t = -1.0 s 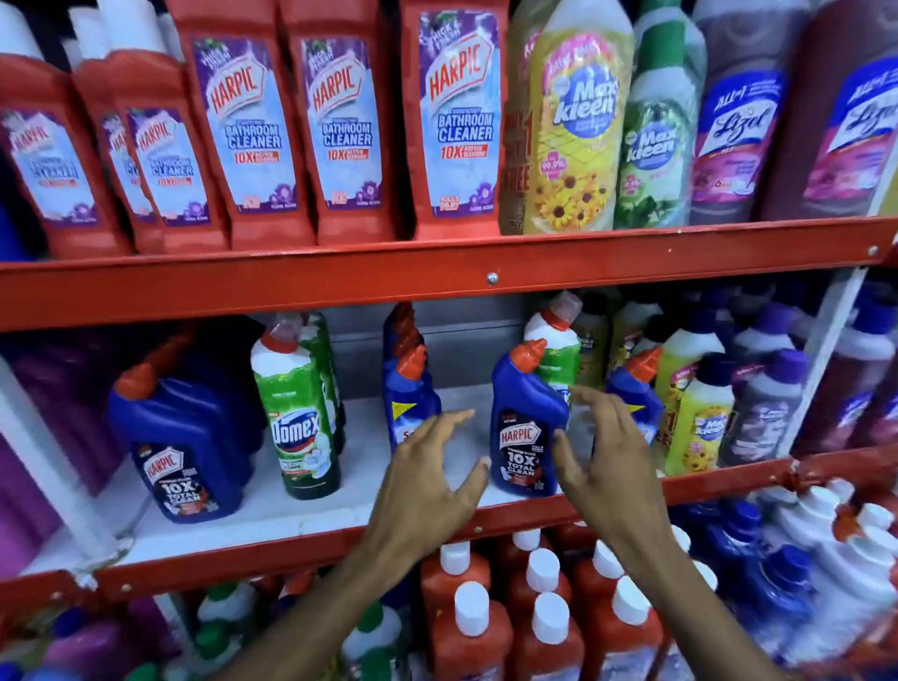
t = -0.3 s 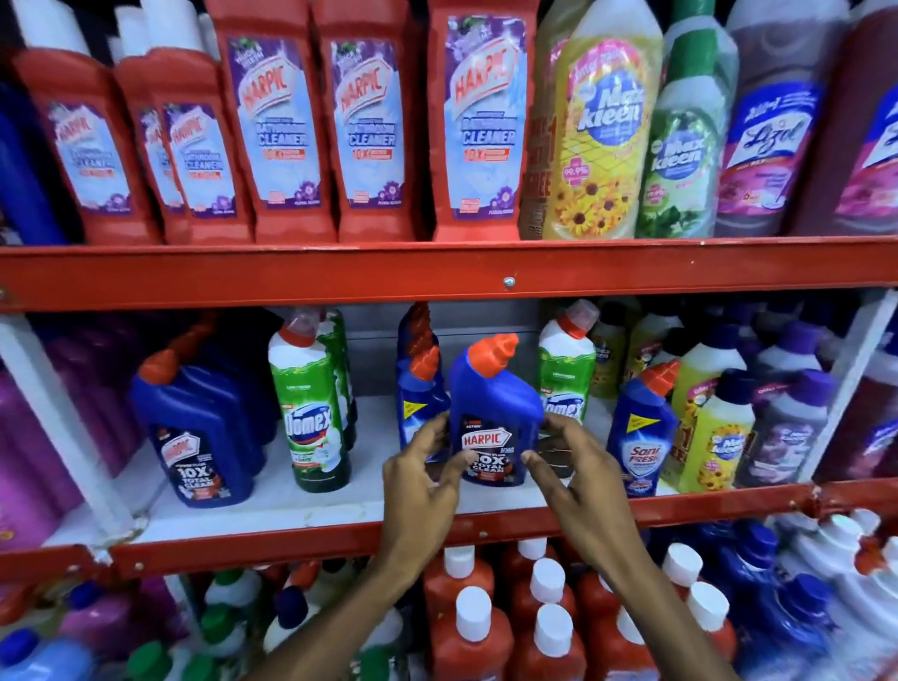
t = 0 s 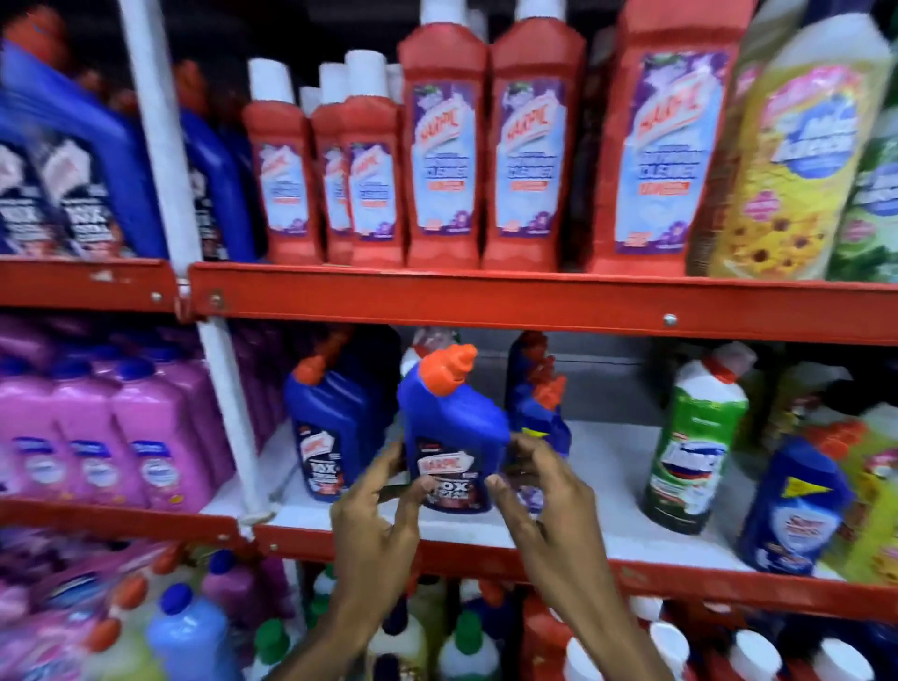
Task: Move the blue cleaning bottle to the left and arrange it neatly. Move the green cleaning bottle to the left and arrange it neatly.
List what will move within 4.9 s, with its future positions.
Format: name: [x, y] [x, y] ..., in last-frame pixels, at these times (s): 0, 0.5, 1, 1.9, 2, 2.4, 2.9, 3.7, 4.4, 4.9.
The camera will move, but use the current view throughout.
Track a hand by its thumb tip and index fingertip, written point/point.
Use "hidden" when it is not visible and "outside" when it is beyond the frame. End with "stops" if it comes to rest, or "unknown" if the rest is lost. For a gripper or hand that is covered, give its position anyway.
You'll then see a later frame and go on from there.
blue Harpic bottle with orange cap: [453, 435] [321, 453] [313, 460] stops
green and white Domex bottle: [697, 442] [697, 442] [697, 442] [678, 440] [681, 439] [648, 447] [427, 439] stops
blue Sani Fresh bottle with orange cap: [796, 503] [796, 503] [796, 503] [796, 503] [796, 503] [796, 503] [796, 503] [796, 503] [800, 502] [633, 463]
left hand: [429, 475]/[411, 433] [302, 487]/[293, 448] [348, 492]/[324, 435] [637, 484]/[636, 442] [645, 485]/[642, 446] [613, 491]/[606, 447] [410, 486]/[409, 449] [558, 534]/[562, 465] [774, 545]/[755, 499] [607, 496]/[601, 465]
right hand: [492, 479]/[495, 439] [344, 483]/[352, 459] [413, 500]/[428, 439] [680, 500]/[704, 465] [689, 494]/[698, 464] [659, 505]/[669, 469] [446, 484]/[452, 452] [626, 543]/[633, 468] [829, 561]/[828, 514] [651, 507]/[655, 475]

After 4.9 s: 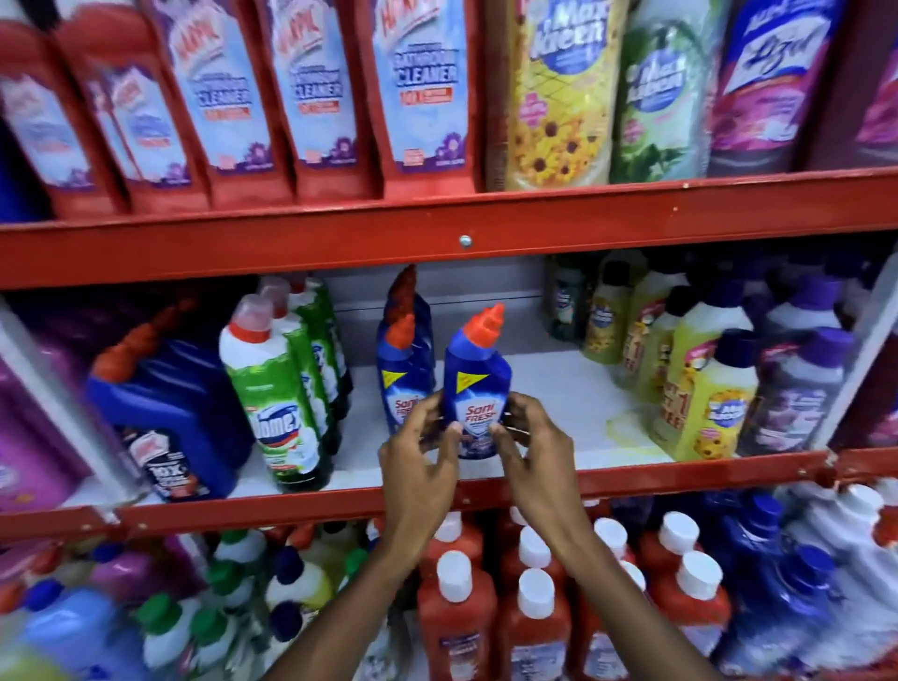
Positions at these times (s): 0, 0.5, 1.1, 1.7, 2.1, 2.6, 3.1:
blue Sani Fresh bottle with orange cap: [476, 389] [405, 415] stops
left hand: [454, 423]/[450, 395] [387, 450]/[380, 422] [377, 407]/[398, 401] [224, 454]/[228, 424] [241, 428]/[285, 417] [103, 464]/[104, 448] [141, 460]/[129, 428]
right hand: [495, 426]/[496, 397] [426, 446]/[429, 419] [434, 417]/[429, 401] [320, 444]/[312, 419] [309, 426]/[297, 419] [230, 454]/[218, 438] [175, 461]/[207, 427]

